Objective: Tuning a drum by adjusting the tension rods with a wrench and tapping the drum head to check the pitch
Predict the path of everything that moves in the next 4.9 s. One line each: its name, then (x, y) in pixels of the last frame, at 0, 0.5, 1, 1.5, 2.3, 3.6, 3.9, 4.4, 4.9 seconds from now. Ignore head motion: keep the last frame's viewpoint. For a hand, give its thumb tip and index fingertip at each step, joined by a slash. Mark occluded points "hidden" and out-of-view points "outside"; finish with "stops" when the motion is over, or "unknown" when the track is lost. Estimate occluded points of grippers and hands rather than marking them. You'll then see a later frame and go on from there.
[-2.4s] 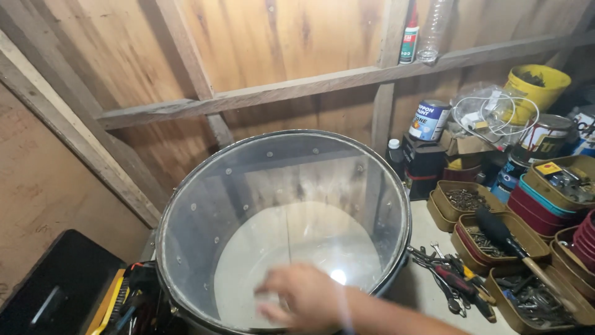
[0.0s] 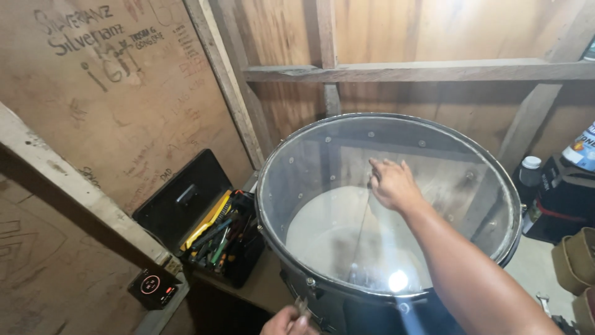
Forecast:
small silver wrench: (302, 310) (324, 309) (318, 307) (299, 298) (328, 314) (301, 304) (313, 308) (294, 285) (310, 303)
left hand: (306, 316)/(308, 325) (322, 296)/(331, 302) (318, 298)/(330, 307) (297, 300)/(305, 314) (323, 291)/(331, 298) (307, 297)/(318, 309) (314, 294)/(323, 301) (301, 283)/(310, 296) (313, 298)/(320, 308)
right hand: (371, 175)/(371, 160) (383, 244)/(383, 229) (394, 242)/(400, 231) (386, 241)/(400, 228) (347, 291)/(338, 321) (352, 268)/(314, 294) (343, 275)/(312, 299) (347, 276)/(314, 294) (349, 276)/(312, 292)

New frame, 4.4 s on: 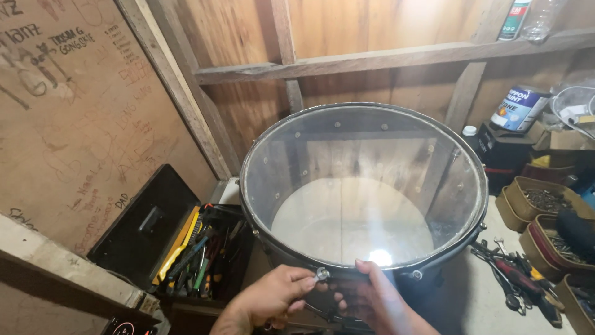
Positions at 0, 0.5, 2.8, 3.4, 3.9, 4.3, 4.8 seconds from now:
small silver wrench: (309, 284) (330, 298) (265, 270) (265, 253) (247, 219) (318, 288) (355, 300)
left hand: (316, 280)/(327, 291) (331, 292)/(341, 299) (282, 276)/(283, 281) (287, 253)/(278, 259) (262, 216)/(259, 215) (313, 287)/(322, 287) (355, 291)/(362, 298)
right hand: (358, 260)/(328, 288) (360, 260)/(326, 286) (429, 318)/(408, 311) (453, 229)/(472, 255) (412, 271)/(407, 292) (366, 267)/(350, 287) (383, 257)/(379, 306)

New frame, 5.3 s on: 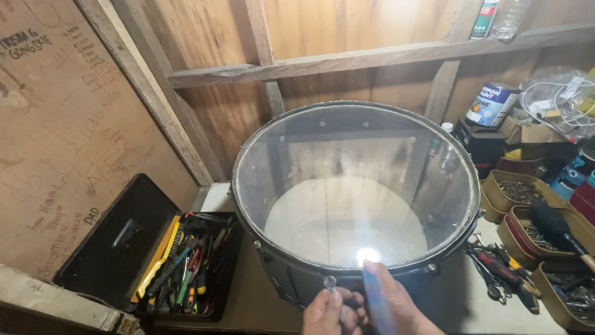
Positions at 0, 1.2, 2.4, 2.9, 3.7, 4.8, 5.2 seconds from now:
small silver wrench: (336, 300) (323, 291) (325, 294) (323, 293) (319, 285) (333, 297) (338, 301)
left hand: (338, 291)/(351, 298) (326, 294)/(337, 297) (330, 292)/(340, 300) (326, 294)/(334, 304) (319, 286)/(319, 300) (333, 293)/(348, 295) (339, 292)/(347, 299)
right hand: (370, 261)/(360, 298) (367, 260)/(351, 292) (366, 260)/(348, 292) (367, 260)/(349, 291) (368, 259)/(344, 292) (365, 259)/(350, 292) (365, 259)/(352, 291)

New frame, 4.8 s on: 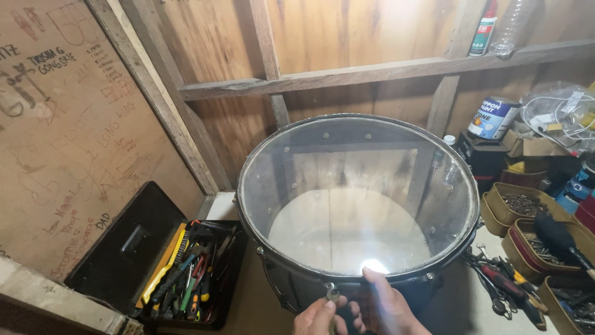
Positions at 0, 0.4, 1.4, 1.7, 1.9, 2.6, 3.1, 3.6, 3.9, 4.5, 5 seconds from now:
black drum with clear head: (357, 216) (357, 216) (357, 216) (357, 216) (357, 216) (343, 215) (352, 213) stops
small silver wrench: (333, 305) (337, 309) (320, 291) (287, 290) (266, 273) (234, 229) (241, 243) (342, 310) (359, 307) (382, 301) (338, 282)
left hand: (333, 301)/(347, 303) (338, 300)/(347, 307) (322, 293)/(296, 308) (300, 300)/(297, 303) (283, 276)/(285, 284) (249, 226)/(245, 244) (245, 248)/(252, 250) (346, 316)/(349, 324) (357, 293)/(369, 299) (357, 282)/(371, 286) (339, 285)/(327, 300)
right hand: (364, 268)/(349, 301) (365, 268)/(352, 300) (368, 265)/(343, 296) (413, 325)/(418, 333) (481, 253)/(461, 270) (395, 272)/(390, 292) (365, 257)/(360, 304) (375, 257)/(354, 286) (373, 259)/(349, 290) (376, 258)/(369, 290) (376, 260)/(351, 285)

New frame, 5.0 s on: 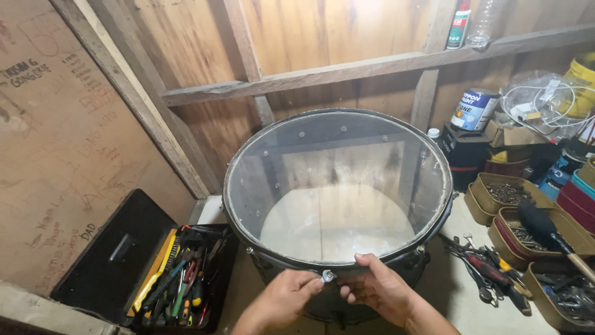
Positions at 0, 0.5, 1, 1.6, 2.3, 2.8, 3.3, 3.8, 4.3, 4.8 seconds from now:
small silver wrench: (321, 280) (331, 303) (323, 286) (336, 303) (322, 286) (326, 285) (325, 297) (322, 283) (322, 278) (263, 266)
left hand: (322, 283)/(310, 298) (332, 288)/(340, 298) (327, 287)/(335, 295) (337, 289)/(348, 295) (325, 289)/(328, 301) (329, 285)/(340, 293) (331, 289)/(345, 295) (326, 286)/(330, 300) (321, 281)/(322, 296) (278, 270)/(280, 280)
right hand: (358, 256)/(334, 282) (356, 256)/(337, 282) (358, 257)/(333, 282) (358, 257)/(337, 281) (357, 256)/(334, 283) (358, 256)/(335, 280) (358, 256)/(335, 279) (359, 257)/(334, 281) (358, 255)/(333, 283) (444, 221)/(432, 251)

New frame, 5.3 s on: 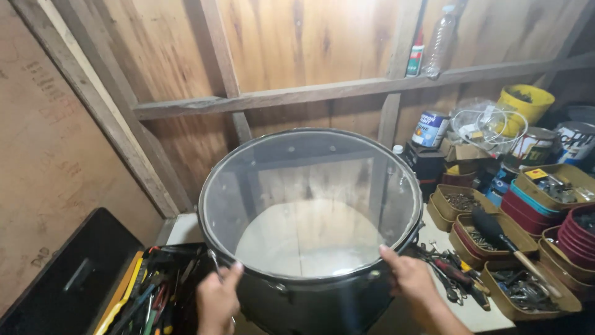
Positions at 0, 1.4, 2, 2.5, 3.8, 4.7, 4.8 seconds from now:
small silver wrench: (217, 267) (336, 309) (317, 304) (303, 297) (307, 299) (320, 299) (321, 299)
left hand: (239, 264)/(238, 277) (328, 291)/(337, 297) (319, 289)/(330, 303) (308, 328)/(303, 315) (325, 324)/(313, 315) (342, 301)/(336, 298) (343, 301)/(336, 299)
right hand: (381, 249)/(396, 274) (338, 257)/(323, 292) (334, 260)/(324, 290) (333, 259)/(319, 291) (332, 260)/(320, 287) (333, 260)/(321, 293) (331, 261)/(337, 296)

